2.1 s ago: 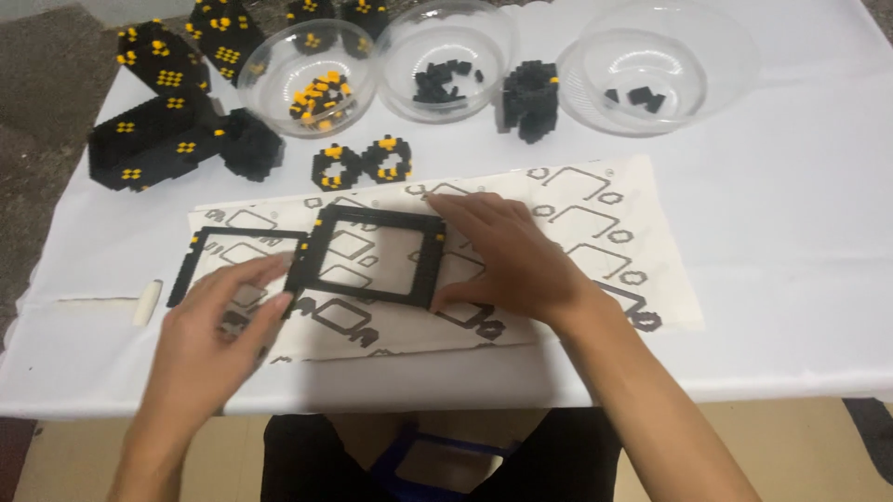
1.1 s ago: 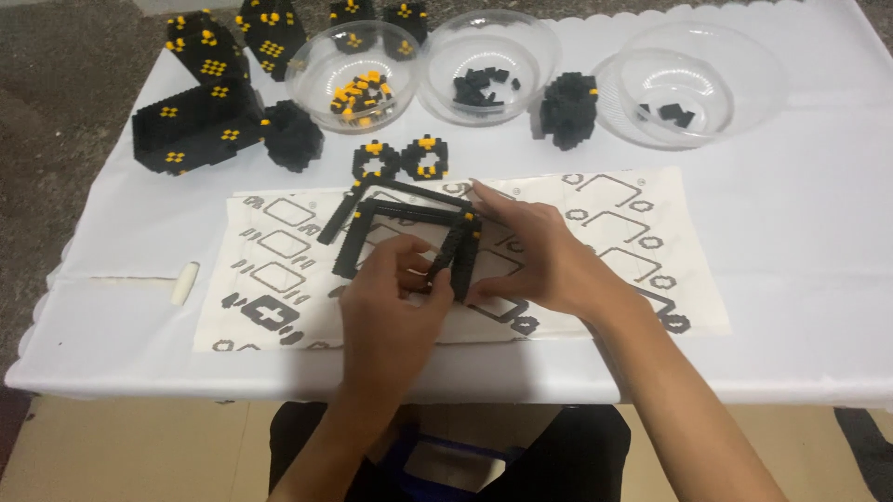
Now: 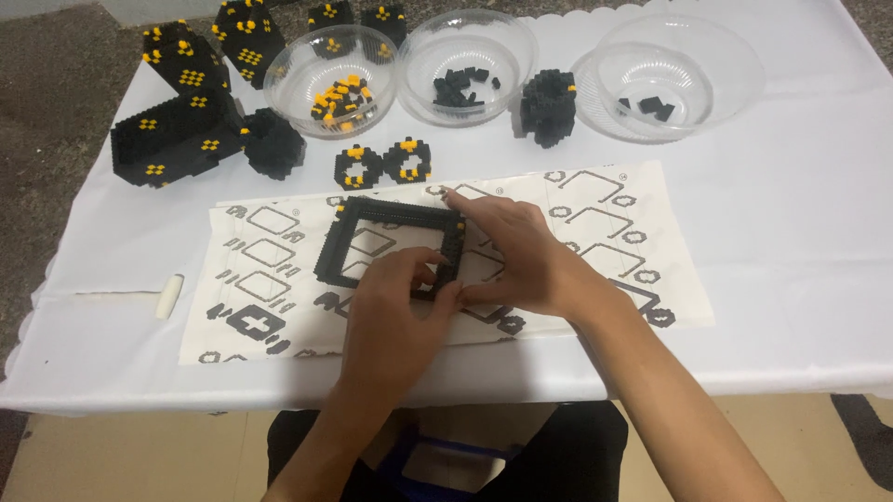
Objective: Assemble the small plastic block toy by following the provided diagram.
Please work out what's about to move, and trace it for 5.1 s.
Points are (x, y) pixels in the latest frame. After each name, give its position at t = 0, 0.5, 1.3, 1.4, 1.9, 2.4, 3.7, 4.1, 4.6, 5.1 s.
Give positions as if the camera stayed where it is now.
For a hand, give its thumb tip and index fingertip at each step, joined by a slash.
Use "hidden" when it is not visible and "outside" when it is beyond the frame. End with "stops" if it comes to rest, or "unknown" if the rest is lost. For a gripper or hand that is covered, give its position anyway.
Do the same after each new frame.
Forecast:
black U-shaped block frame: (393, 238) (395, 244) (400, 245) (398, 244) (399, 247) (373, 284) (128, 228) (137, 229) (156, 227) (122, 236)
black rectangular block frame: (391, 251) (392, 253) (398, 254) (397, 252) (398, 256) (374, 293) (130, 234) (139, 235) (157, 234) (123, 245)
left hand: (453, 283)/(437, 259) (453, 281)/(441, 261) (335, 246)/(307, 228) (340, 244)/(311, 230) (331, 254)/(310, 234) (299, 303)/(272, 277) (17, 251)/(36, 248) (30, 247)/(41, 253) (77, 245)/(52, 243) (158, 259)/(136, 229)
right hand: (459, 303)/(454, 189) (461, 305)/(453, 196) (448, 310)/(452, 180) (448, 311)/(454, 185) (451, 312)/(447, 196) (421, 348)/(418, 244) (375, 358)/(370, 261) (375, 353)/(372, 265) (483, 301)/(477, 274) (703, 238)/(704, 225)

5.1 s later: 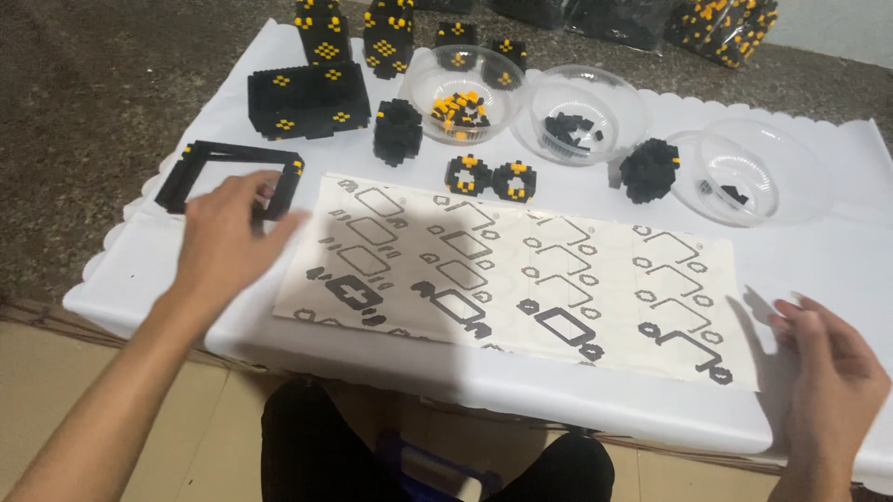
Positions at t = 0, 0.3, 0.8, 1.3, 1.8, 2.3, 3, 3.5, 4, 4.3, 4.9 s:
left hand: (294, 208)/(278, 175) (291, 218)/(285, 178) (303, 210)/(286, 179) (399, 187)/(397, 181) (487, 135)/(494, 135) (458, 114)/(462, 89) (458, 123)/(456, 124) (459, 126)/(458, 124) (458, 126)/(458, 120) (457, 125)/(457, 120) (465, 121)/(459, 124)
right hand: (794, 313)/(792, 303) (767, 313)/(768, 301) (721, 337)/(725, 307) (733, 328)/(725, 313) (728, 313)/(731, 296) (522, 109)/(516, 100) (475, 101)/(464, 92) (474, 103)/(461, 96) (474, 91)/(464, 87) (475, 86)/(467, 74) (474, 106)/(470, 99)

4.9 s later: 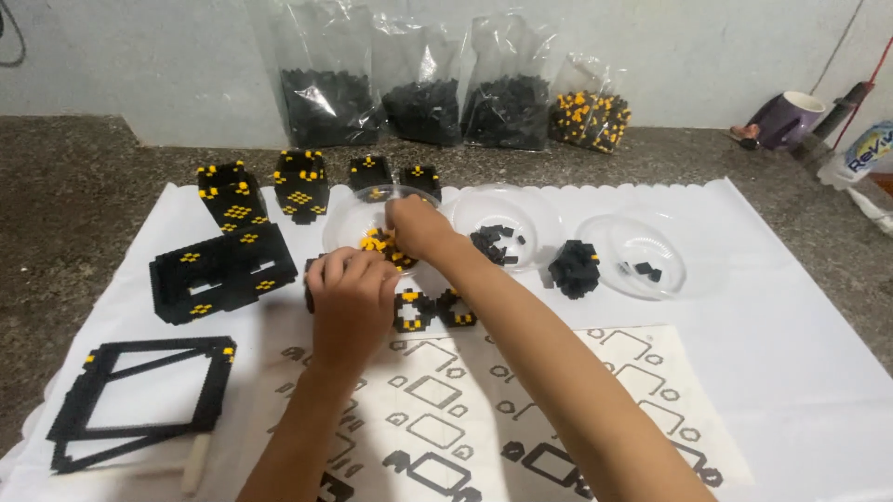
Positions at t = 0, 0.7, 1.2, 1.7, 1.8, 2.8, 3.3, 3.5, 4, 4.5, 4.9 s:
tiny black brick: hidden (438, 258) (460, 286) (483, 316) stops
tiny black brick: hidden hidden hidden (510, 311) (513, 307) (493, 317) (489, 319) (490, 319) stops
left hand: (396, 271)/(390, 273) (437, 291)/(413, 247) (497, 337)/(501, 329) (477, 321)/(478, 308) (478, 321)/(477, 307) (472, 316)/(473, 304) (480, 320)/(484, 310) (481, 323)/(484, 311) stops
right hand: (399, 236)/(394, 230) (448, 265)/(441, 223) (507, 335)/(498, 294) (520, 306)/(506, 306) (521, 302)/(508, 301) (502, 322)/(497, 310) (498, 323)/(496, 310) stops

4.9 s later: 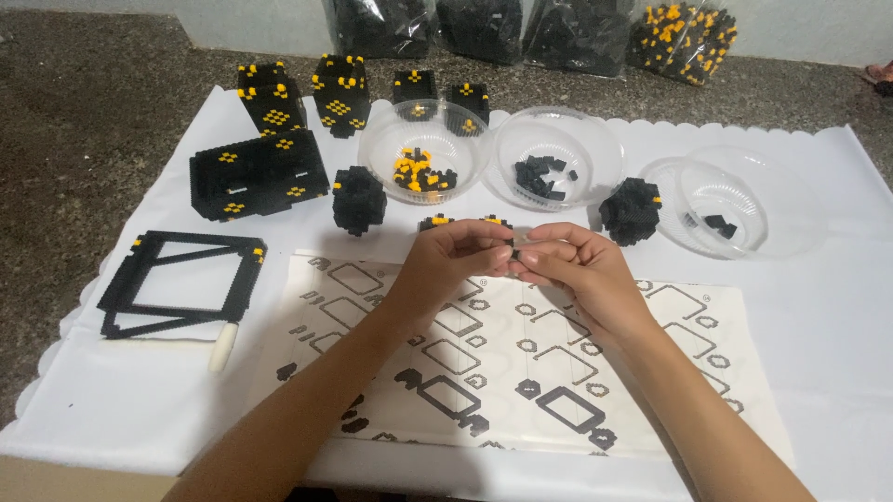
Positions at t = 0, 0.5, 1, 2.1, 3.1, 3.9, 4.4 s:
tiny black brick: (516, 254) (514, 255) (513, 255) (515, 260) (517, 260) (488, 304) (485, 320)
left hand: (510, 254)/(513, 237) (505, 256)/(510, 235) (501, 253)/(507, 234) (505, 262)/(509, 237) (508, 262)/(512, 239) (277, 247)/(276, 219) (166, 382)/(181, 346)
right hand: (525, 258)/(525, 238) (526, 260)/(522, 239) (525, 261)/(521, 238) (520, 266)/(518, 241) (525, 262)/(521, 238) (500, 305)/(482, 298) (505, 316)/(490, 321)

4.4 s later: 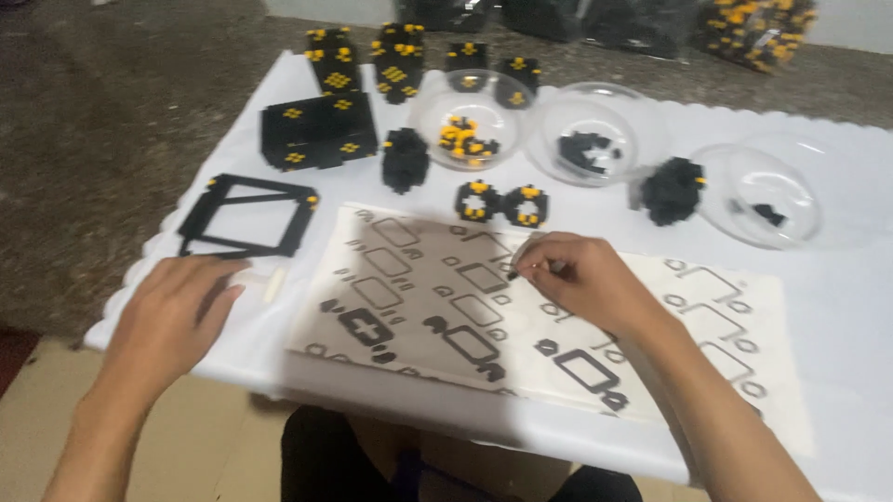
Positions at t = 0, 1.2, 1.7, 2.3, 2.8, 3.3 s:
small white plastic hammer: (255, 279) (457, 322) (489, 340) (498, 315) stops
tiny black brick: (512, 275) (548, 300) (546, 300) (541, 303) (533, 306) (532, 304)
left hand: (232, 296)/(246, 269) (445, 368)/(446, 321) (480, 367)/(491, 338) (475, 366)/(484, 330) (481, 367)/(488, 329) (475, 370)/(482, 333)
right hand: (531, 272)/(517, 276) (556, 305)/(539, 293) (554, 307)/(553, 298) (555, 314)/(551, 291) (545, 308)/(541, 283) (548, 324)/(548, 299)

